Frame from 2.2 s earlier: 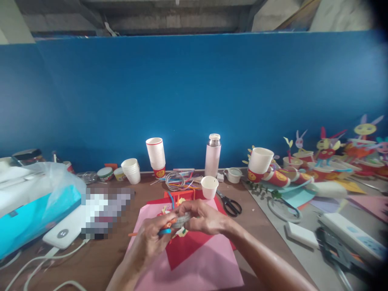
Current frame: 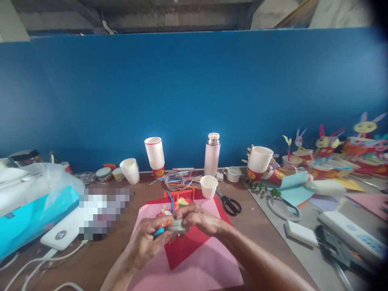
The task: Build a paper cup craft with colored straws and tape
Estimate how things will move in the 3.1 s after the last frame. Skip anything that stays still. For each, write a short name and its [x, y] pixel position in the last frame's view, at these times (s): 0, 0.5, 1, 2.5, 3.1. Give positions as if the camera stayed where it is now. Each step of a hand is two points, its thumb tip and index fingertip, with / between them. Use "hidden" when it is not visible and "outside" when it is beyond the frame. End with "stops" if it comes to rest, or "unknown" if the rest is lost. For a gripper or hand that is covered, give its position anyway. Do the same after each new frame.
bunch of orange and blue straws: [159, 231] [160, 225] [158, 221] [151, 235] [152, 238]
left hand: [175, 231]/[178, 235] [176, 224]/[176, 231] [175, 223]/[174, 223] [169, 219]/[172, 220] [169, 216]/[170, 219]
right hand: [186, 225]/[182, 228] [180, 215]/[176, 224] [183, 235]/[175, 227] [177, 223]/[172, 217] [178, 223]/[177, 221]

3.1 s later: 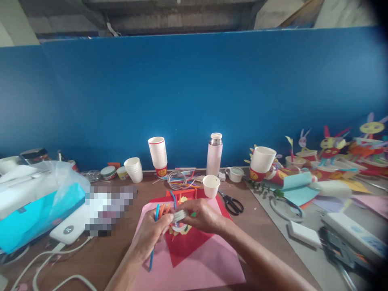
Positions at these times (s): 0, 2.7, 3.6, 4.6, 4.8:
roll of clear tape: [179, 217] [179, 211] [181, 209] [176, 207] [171, 212]
bunch of orange and blue straws: [156, 234] [160, 235] [162, 240] [157, 232] [156, 232]
left hand: [173, 213]/[174, 217] [173, 208]/[166, 221] [166, 213]/[161, 221] [160, 206]/[158, 213] [162, 205]/[164, 212]
right hand: [181, 220]/[180, 219] [183, 209]/[184, 210] [184, 209]/[179, 211] [180, 202]/[177, 208] [177, 204]/[176, 204]

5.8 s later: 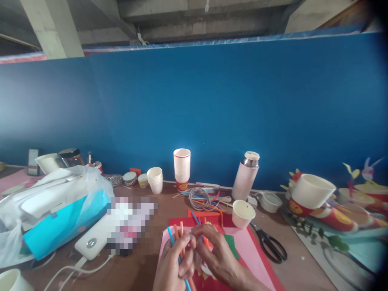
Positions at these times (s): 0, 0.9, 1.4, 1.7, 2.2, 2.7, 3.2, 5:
roll of clear tape: hidden [201, 255] [218, 238] [224, 235] [224, 240] [226, 249] [228, 252] hidden
bunch of orange and blue straws: [181, 260] [187, 256] [187, 255] [189, 256] [196, 258] [199, 257] [202, 267] [204, 254]
left hand: [190, 232]/[195, 246] [193, 228]/[199, 246] [193, 229]/[197, 240] [197, 232]/[202, 259] [204, 237]/[210, 270] [210, 241]/[212, 268] [206, 239]/[211, 269] [212, 246]/[213, 245]
right hand: [199, 240]/[193, 243] [199, 236]/[193, 240] [212, 213]/[211, 224] [219, 211]/[216, 220] [217, 219]/[212, 228] [218, 230]/[214, 241] [220, 233]/[213, 243] [210, 235]/[205, 236]

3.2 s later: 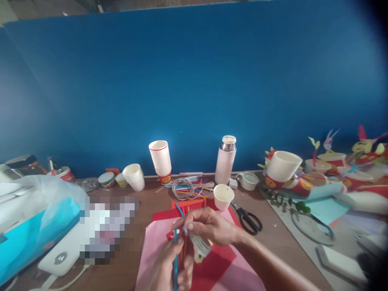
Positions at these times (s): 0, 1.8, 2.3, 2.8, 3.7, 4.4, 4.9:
roll of clear tape: [199, 244] hidden hidden [208, 243] [207, 245] stops
bunch of orange and blue straws: [178, 262] [181, 247] [182, 263] [185, 264] [181, 264] stops
left hand: [182, 232]/[187, 261] [190, 237]/[193, 234] [181, 230]/[193, 244] [185, 231]/[195, 245] [186, 235]/[192, 248] [184, 236]/[190, 243] [186, 236]/[191, 245]
right hand: [191, 227]/[186, 237] [186, 228]/[181, 229] [189, 227]/[183, 229] [188, 225]/[183, 229] [188, 222]/[177, 222] [187, 225]/[176, 225] [186, 226]/[176, 227]

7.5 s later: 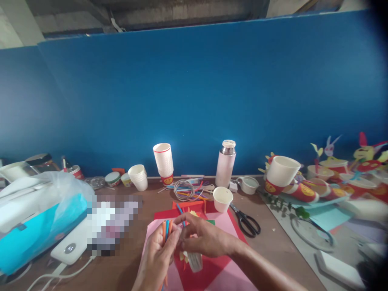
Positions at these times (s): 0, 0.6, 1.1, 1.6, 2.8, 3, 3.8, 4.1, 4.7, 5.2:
roll of clear tape: [195, 260] [178, 239] [185, 236] [186, 239] hidden hidden hidden hidden hidden hidden
bunch of orange and blue straws: [166, 251] [158, 250] [155, 251] [155, 250] [158, 245] [159, 239] [169, 238] [173, 238] [180, 235] [179, 238]
left hand: [182, 228]/[179, 236] [167, 220]/[167, 229] [163, 220]/[163, 227] [166, 221]/[166, 227] [172, 222]/[168, 235] [175, 222]/[176, 221] unknown
right hand: [185, 247]/[174, 229] [176, 266]/[169, 228] [182, 234]/[179, 234] [181, 232]/[180, 239] [180, 226]/[181, 233] [185, 218]/[185, 226] [197, 206]/[198, 216] [190, 219]/[193, 230] [187, 226]/[193, 234] [190, 223]/[198, 233]

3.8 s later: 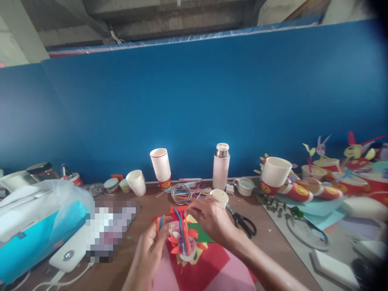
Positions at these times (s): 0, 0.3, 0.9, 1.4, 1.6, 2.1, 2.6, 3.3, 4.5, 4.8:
bunch of orange and blue straws: [163, 241] [167, 240] [174, 237] [173, 240] [173, 241] [173, 243] [169, 246] [170, 254] [169, 281] [171, 280]
right hand: [191, 209]/[193, 218] [183, 222]/[187, 232] [181, 228]/[187, 236] [185, 225]/[191, 234] [184, 226]/[191, 234] [182, 226]/[191, 234] [186, 227]/[182, 229] [182, 241]/[172, 231] [175, 277]/[163, 265] [179, 275]/[169, 264]

